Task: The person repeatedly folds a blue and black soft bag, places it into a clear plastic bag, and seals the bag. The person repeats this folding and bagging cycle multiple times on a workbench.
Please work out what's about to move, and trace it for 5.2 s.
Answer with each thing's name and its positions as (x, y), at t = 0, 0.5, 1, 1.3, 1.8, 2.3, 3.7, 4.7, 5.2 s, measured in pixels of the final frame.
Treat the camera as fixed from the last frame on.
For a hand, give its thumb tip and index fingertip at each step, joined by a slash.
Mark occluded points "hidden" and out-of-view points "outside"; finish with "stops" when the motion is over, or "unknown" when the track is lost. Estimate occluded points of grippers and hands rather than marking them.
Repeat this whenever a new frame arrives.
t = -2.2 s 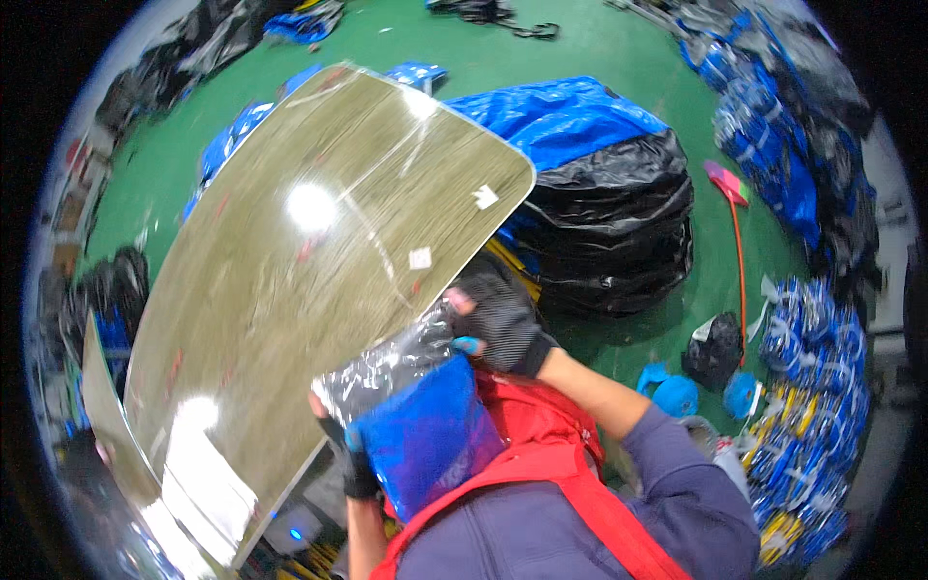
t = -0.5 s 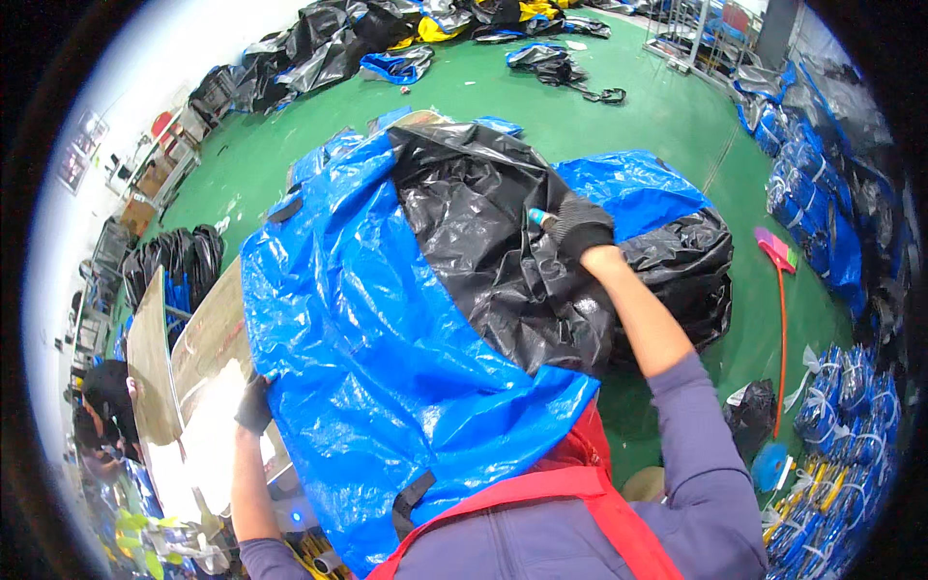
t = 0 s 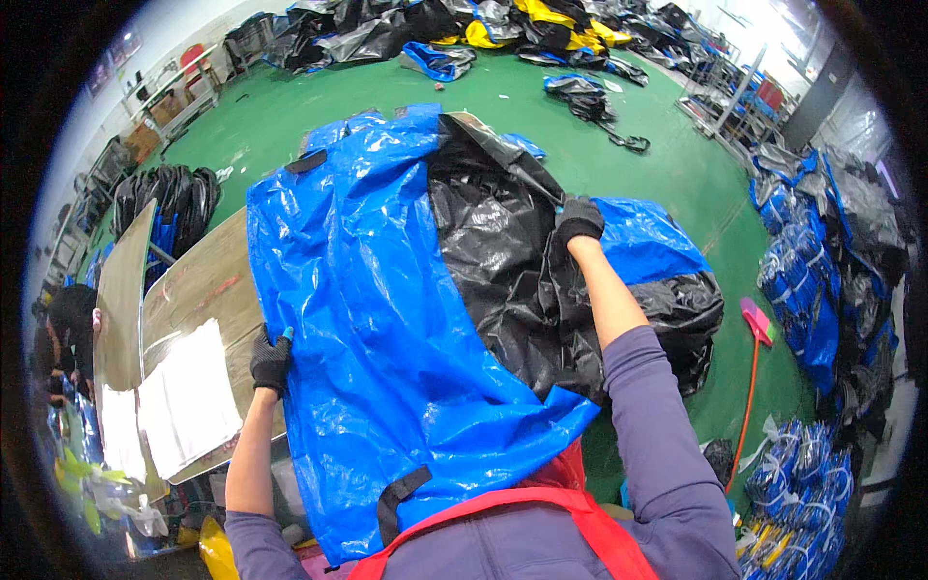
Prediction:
blue and black soft bag: (413, 312) (392, 307) (398, 297) (386, 305) (390, 300) (368, 283) (445, 299) (375, 311) (407, 295)
left hand: (289, 329)/(272, 325) (244, 366)/(221, 354) (492, 354)/(495, 304) (512, 358)/(521, 322) (445, 284)/(438, 244) (435, 280)/(444, 238) (455, 271)/(457, 229) (241, 420)/(247, 429) (348, 341)/(339, 308)
right hand: (554, 206)/(569, 202) (587, 245)/(592, 249) (605, 291)/(615, 284) (476, 250)/(469, 201) (488, 222)/(494, 195) (413, 207)/(402, 192) (572, 380)/(551, 353) (509, 267)/(518, 263) (506, 266)/(514, 255)

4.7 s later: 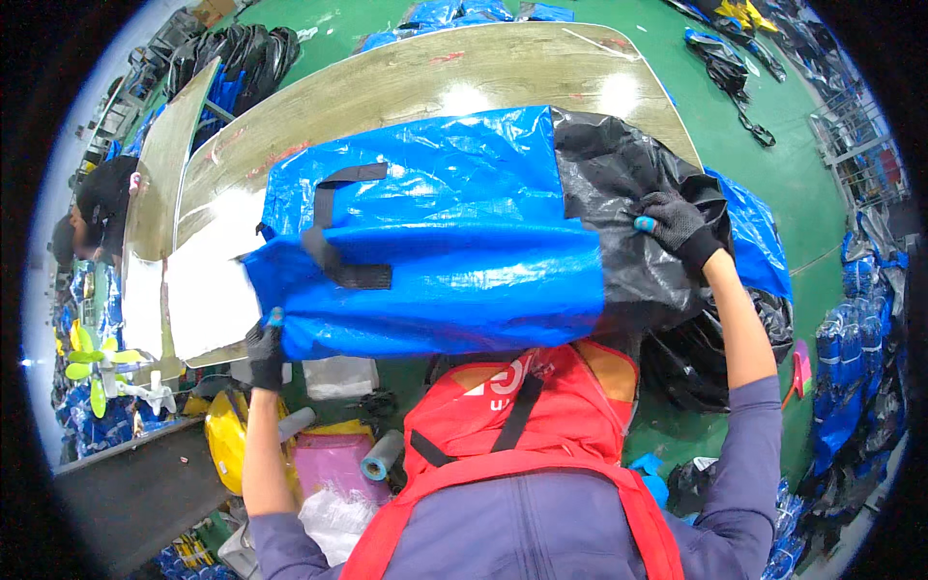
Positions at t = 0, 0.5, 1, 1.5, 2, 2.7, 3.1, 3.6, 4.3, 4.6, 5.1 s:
blue and black soft bag: (486, 239) (513, 235) (529, 236) (530, 244) (513, 258) (514, 239) (518, 236) (532, 231) (545, 227) (518, 232) (471, 242)
left hand: (277, 311)/(281, 319) (427, 247)/(424, 206) (556, 234)/(574, 204) (565, 282)/(585, 257) (362, 301)/(362, 261) (306, 269)/(280, 246) (508, 261)/(509, 207) (547, 237)/(544, 165) (621, 273)/(618, 198) (626, 265)/(616, 210) (504, 248)/(510, 208)
right hand: (632, 222)/(640, 219) (632, 221)/(642, 211) (628, 268)/(651, 207) (603, 198)/(614, 189) (599, 182)/(608, 178) (608, 180)/(625, 185) (579, 202)/(576, 164) (564, 209)/(556, 175) (717, 264)/(734, 264) (623, 238)/(643, 198) (526, 250)/(537, 214)

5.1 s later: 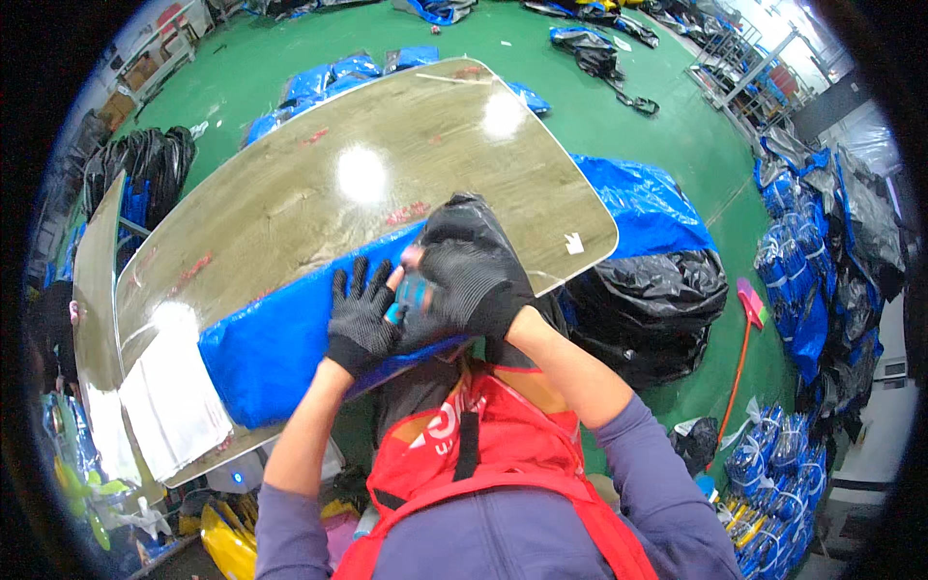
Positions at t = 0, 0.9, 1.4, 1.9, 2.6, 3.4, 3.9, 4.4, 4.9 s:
blue and black soft bag: (370, 312) (354, 326) (443, 285) (428, 292) (453, 339) (465, 295) (463, 301) (476, 351) (528, 327)
clear plastic bag: hidden hidden hidden hidden hidden (182, 397) (213, 363) (320, 304) (332, 313)
clear plastic bag: hidden hidden hidden hidden hidden hidden (195, 369) (338, 272) (338, 272)
left hand: (402, 307)/(398, 269) (216, 369)/(221, 360) (428, 280)/(412, 211) (456, 260)/(449, 214) (421, 254)/(426, 251) (187, 376)/(182, 375) (244, 329)/(243, 332) (415, 286)/(426, 251) (379, 325)/(370, 300)
right hand: (418, 305)/(421, 267) (323, 332)/(319, 294) (379, 349)/(365, 329) (395, 363)/(385, 336) (527, 331)/(519, 300) (524, 300)/(519, 290) (524, 304)/(512, 293) (536, 346)/(520, 307) (591, 321)/(581, 297)

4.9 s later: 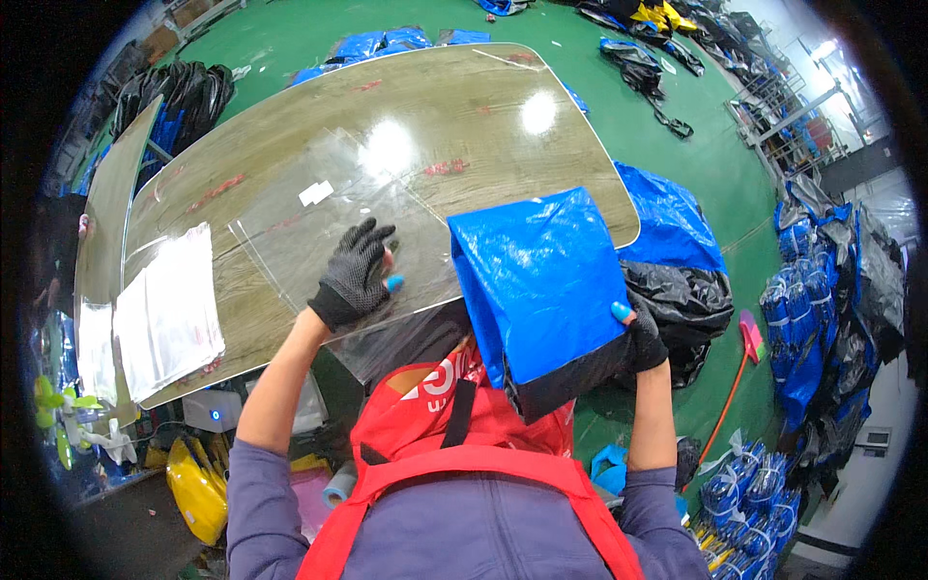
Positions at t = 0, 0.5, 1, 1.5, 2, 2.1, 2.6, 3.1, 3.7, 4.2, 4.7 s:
blue and black soft bag: (544, 297) (522, 309) (480, 323) (411, 366) (417, 363) (423, 364) (425, 362) (422, 370) (439, 371) (473, 389) (451, 384)
clear plastic bag: (355, 246) (350, 253) (354, 245) (359, 228) (399, 214) (412, 209) (401, 216) (420, 232) (442, 277) (476, 297) (449, 334)
left hand: (399, 269)/(395, 243) (395, 271)/(390, 256) (388, 251)/(386, 250) (372, 319)/(383, 301) (386, 317)/(390, 289) (388, 319)/(391, 289) (346, 288)/(355, 284) (369, 317)/(358, 300) (404, 402)/(395, 371) (424, 403)/(413, 369) (397, 392)/(386, 350)
right hand: (606, 300)/(598, 279) (591, 306)/(581, 290) (537, 329)/(541, 299) (456, 285)/(454, 280) (469, 279)/(469, 274) (497, 282)/(480, 276) (486, 284)/(486, 279) (504, 344)/(501, 331) (500, 404)/(498, 373) (536, 370)/(527, 332) (523, 419)/(509, 380)

